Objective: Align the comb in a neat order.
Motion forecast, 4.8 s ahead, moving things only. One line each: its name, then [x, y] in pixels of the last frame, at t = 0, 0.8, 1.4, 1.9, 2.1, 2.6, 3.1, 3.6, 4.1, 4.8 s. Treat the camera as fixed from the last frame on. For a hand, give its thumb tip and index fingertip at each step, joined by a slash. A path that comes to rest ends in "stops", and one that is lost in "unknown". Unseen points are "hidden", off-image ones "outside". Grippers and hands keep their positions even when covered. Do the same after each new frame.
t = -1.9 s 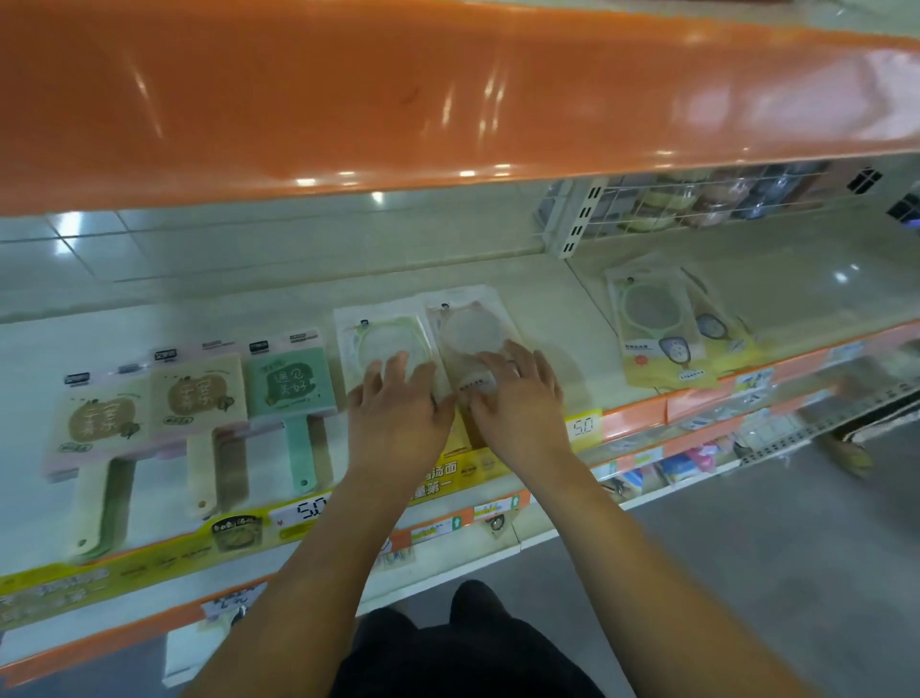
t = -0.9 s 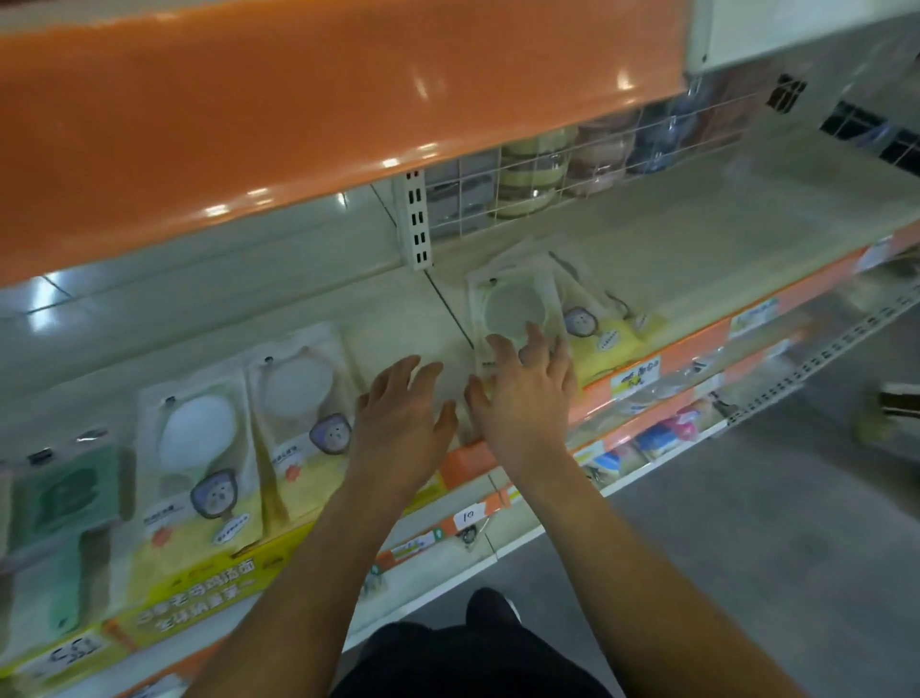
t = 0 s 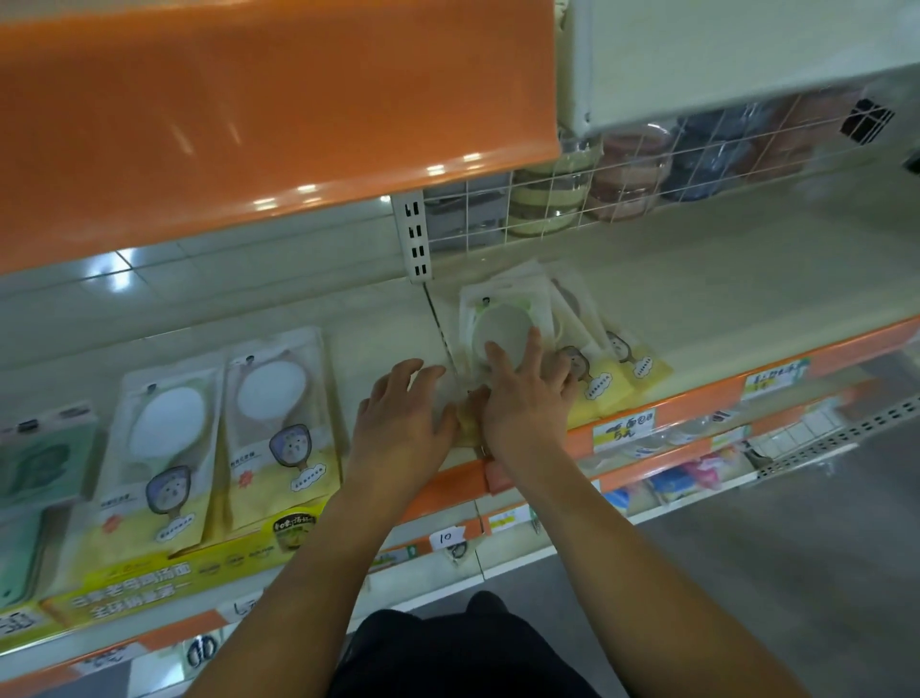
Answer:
packaged green hand mirror: [510, 354] [517, 364] [339, 399] [166, 440] [155, 446] [156, 453] [146, 455] [155, 452] [154, 455] [153, 459]
left hand: [449, 406]/[436, 368] [436, 405]/[425, 371] [280, 459]/[261, 428] [78, 504]/[67, 468] [56, 504]/[52, 463] [56, 511]/[57, 470] [181, 487]/[174, 425] [199, 486]/[193, 430] [201, 488]/[191, 431] [208, 485]/[193, 431]
right hand: [485, 382]/[491, 339] [498, 389]/[504, 367] [317, 432]/[333, 403] [121, 471]/[138, 430] [98, 472]/[126, 433] [93, 473]/[139, 436] [226, 455]/[251, 411] [228, 462]/[252, 414] [233, 460]/[259, 412] [227, 472]/[243, 414]

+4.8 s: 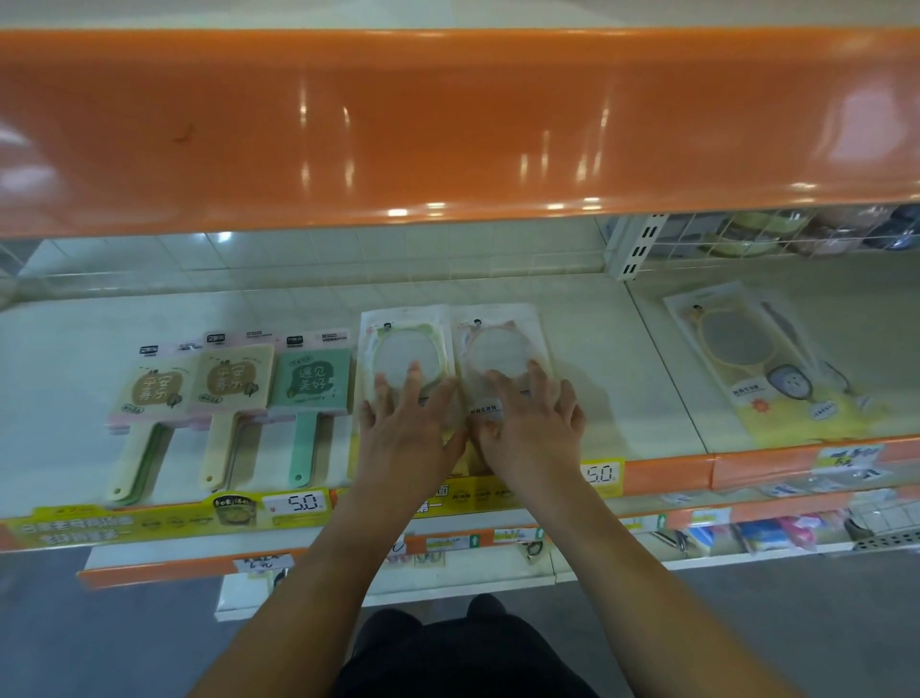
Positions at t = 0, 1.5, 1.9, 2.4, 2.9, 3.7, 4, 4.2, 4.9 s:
packaged yellow hand mirror: [755, 361] [755, 361] [755, 361] [755, 361] [747, 361] [707, 364] [645, 364] [596, 369] [514, 384]
left hand: [468, 423]/[451, 374] [450, 413]/[443, 374] [558, 409]/[550, 364] [707, 397]/[694, 355] [731, 391]/[714, 352] [679, 394]/[661, 358] [618, 397]/[594, 365] [569, 400]/[542, 372] [442, 419]/[441, 392]
right hand: [478, 417]/[491, 368] [478, 421]/[497, 375] [572, 409]/[597, 366] [714, 390]/[736, 353] [726, 385]/[745, 347] [704, 381]/[702, 359] [647, 382]/[643, 363] [593, 386]/[591, 367] [481, 409]/[496, 376]

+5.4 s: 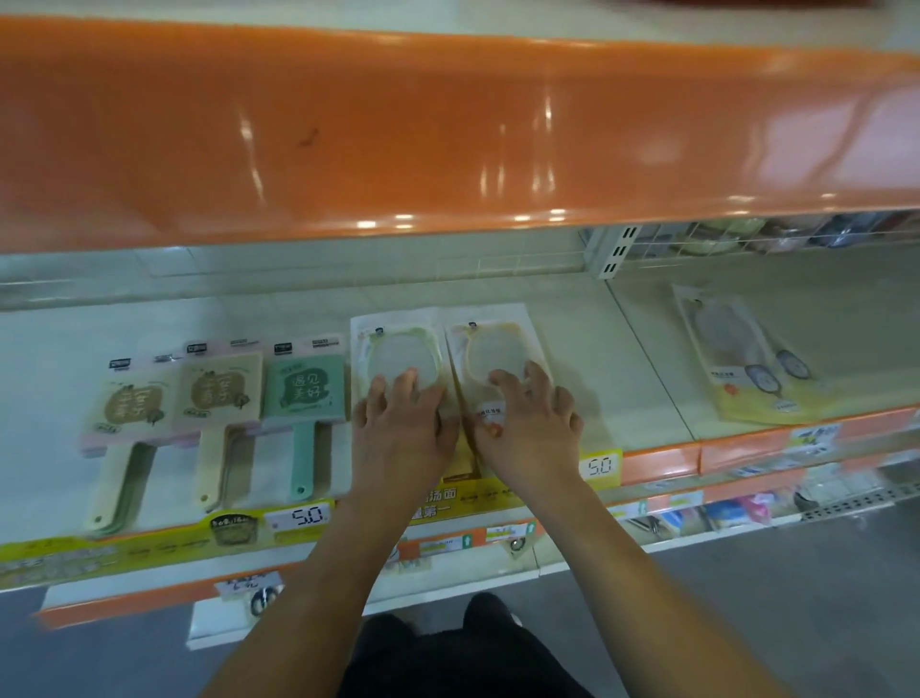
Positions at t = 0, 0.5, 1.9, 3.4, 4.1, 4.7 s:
packaged pink hand mirror: [739, 355] [739, 355] [739, 355] [718, 360] [651, 353] [495, 358]
left hand: [449, 415]/[440, 395] [453, 413]/[446, 386] [582, 408]/[572, 371] [702, 373]/[682, 349] [641, 387]/[613, 366] [453, 402]/[436, 378]
right hand: [477, 415]/[494, 374] [475, 400]/[491, 367] [611, 402]/[632, 372] [715, 372]/[718, 344] [671, 370]/[656, 343] [496, 376]/[485, 347]

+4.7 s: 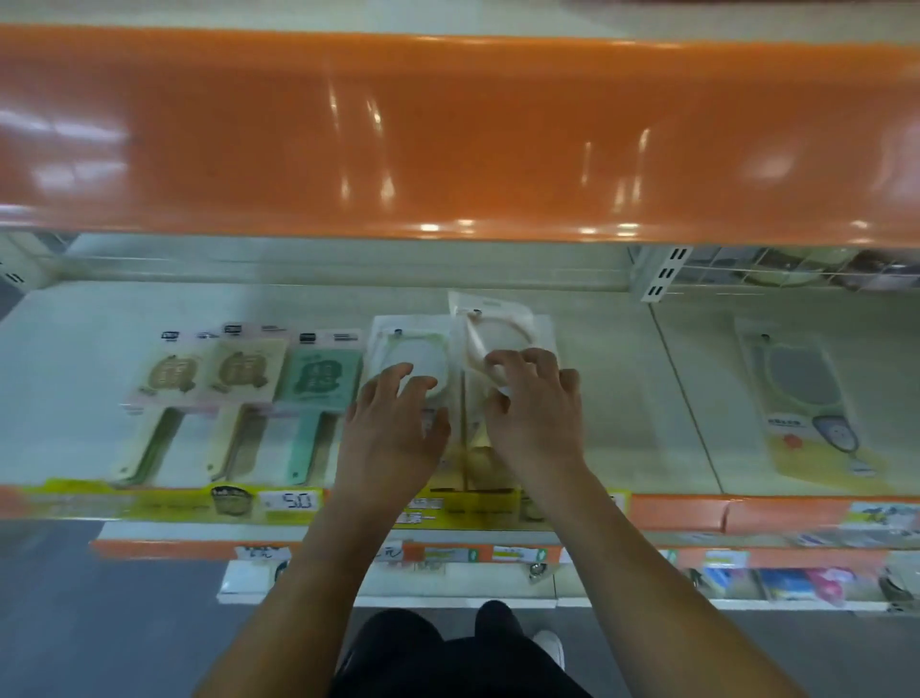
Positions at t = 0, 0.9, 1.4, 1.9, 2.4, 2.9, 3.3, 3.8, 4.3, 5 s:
packaged pink hand mirror: [500, 374] [393, 389] stops
packaged green hand mirror: [809, 400] [809, 400] [809, 400] [809, 400] [809, 400] [809, 400] [809, 400] [809, 400] [796, 403] [716, 394]
left hand: [439, 413]/[431, 387] [345, 420]/[342, 402] [370, 434]/[377, 410] [366, 442]/[368, 415] [365, 417]/[377, 389] [472, 421]/[478, 380] [653, 415]/[651, 373] [749, 437]/[746, 396] [771, 431]/[767, 390] [710, 420]/[700, 379]
right hand: [492, 392]/[486, 361] [369, 409]/[382, 379] [395, 421]/[406, 373] [391, 421]/[400, 378] [399, 403]/[425, 374] [504, 405]/[520, 388] [679, 411]/[691, 383] [770, 426]/[778, 399] [769, 423]/[790, 388] [730, 404]/[719, 368]

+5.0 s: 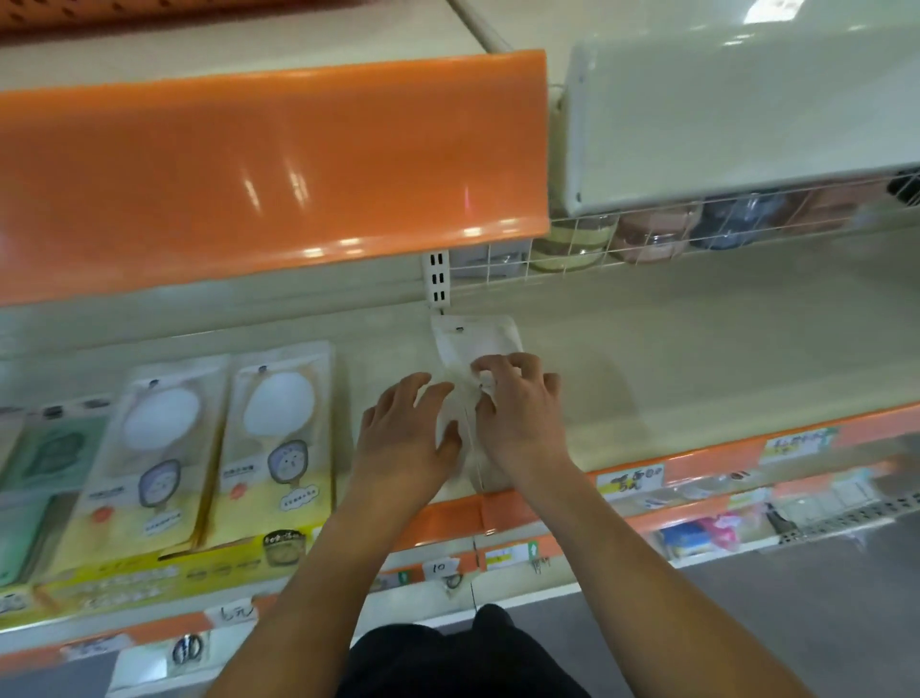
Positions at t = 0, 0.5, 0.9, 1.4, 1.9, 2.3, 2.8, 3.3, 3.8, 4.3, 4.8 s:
packaged pink hand mirror: [147, 456] [147, 456] [147, 456] [147, 456] [124, 463] [121, 468] [117, 470] [130, 464] [170, 459] [162, 460] [153, 463]
packaged green hand mirror: [486, 389] [323, 406] [253, 441] [263, 446] [243, 445] [252, 442] [249, 444] [249, 444] [281, 441] [272, 442] [257, 446]
left hand: [452, 422]/[447, 381] [255, 462]/[260, 424] [136, 504]/[159, 465] [159, 516]/[155, 476] [151, 561]/[146, 484] [153, 567]/[159, 495] [165, 557]/[177, 508] [163, 466]/[170, 427] [197, 386]/[199, 353] [196, 389]/[198, 353] [189, 387]/[197, 350]
right hand: [484, 399]/[472, 366] [318, 420]/[307, 382] [214, 470]/[235, 432] [220, 491]/[245, 448] [172, 539]/[239, 461] [195, 553]/[229, 463] [195, 541]/[230, 464] [220, 434]/[232, 396] [217, 386]/[240, 351] [219, 387]/[248, 347] [205, 394]/[237, 349]

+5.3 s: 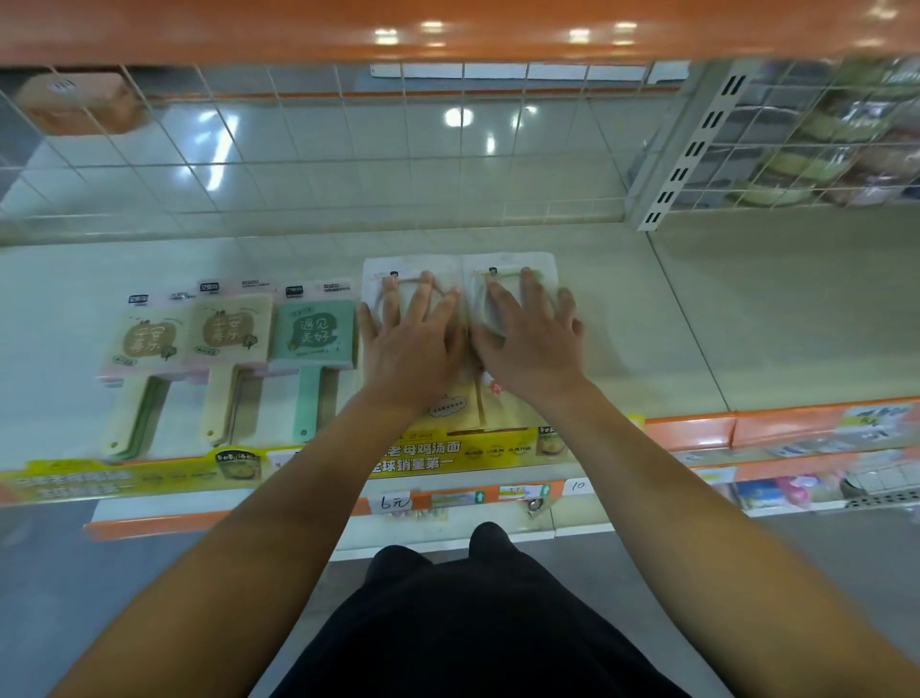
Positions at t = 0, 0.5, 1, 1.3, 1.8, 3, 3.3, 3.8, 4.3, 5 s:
left hand: [462, 322]/[452, 284] [469, 360]/[457, 312] [430, 353]/[424, 302] [363, 372]/[358, 325] [250, 380]/[251, 343] [195, 371]/[186, 324] [186, 379]/[180, 328] [192, 364]/[185, 323] [197, 294]/[202, 266] [205, 289]/[214, 265]
right hand: [480, 325]/[492, 282] [483, 344]/[497, 301] [465, 336]/[489, 285] [399, 359]/[412, 311] [292, 367]/[297, 331] [252, 369]/[254, 324] [252, 370]/[259, 313] [244, 360]/[249, 323] [238, 298]/[249, 269] [233, 300]/[254, 268]

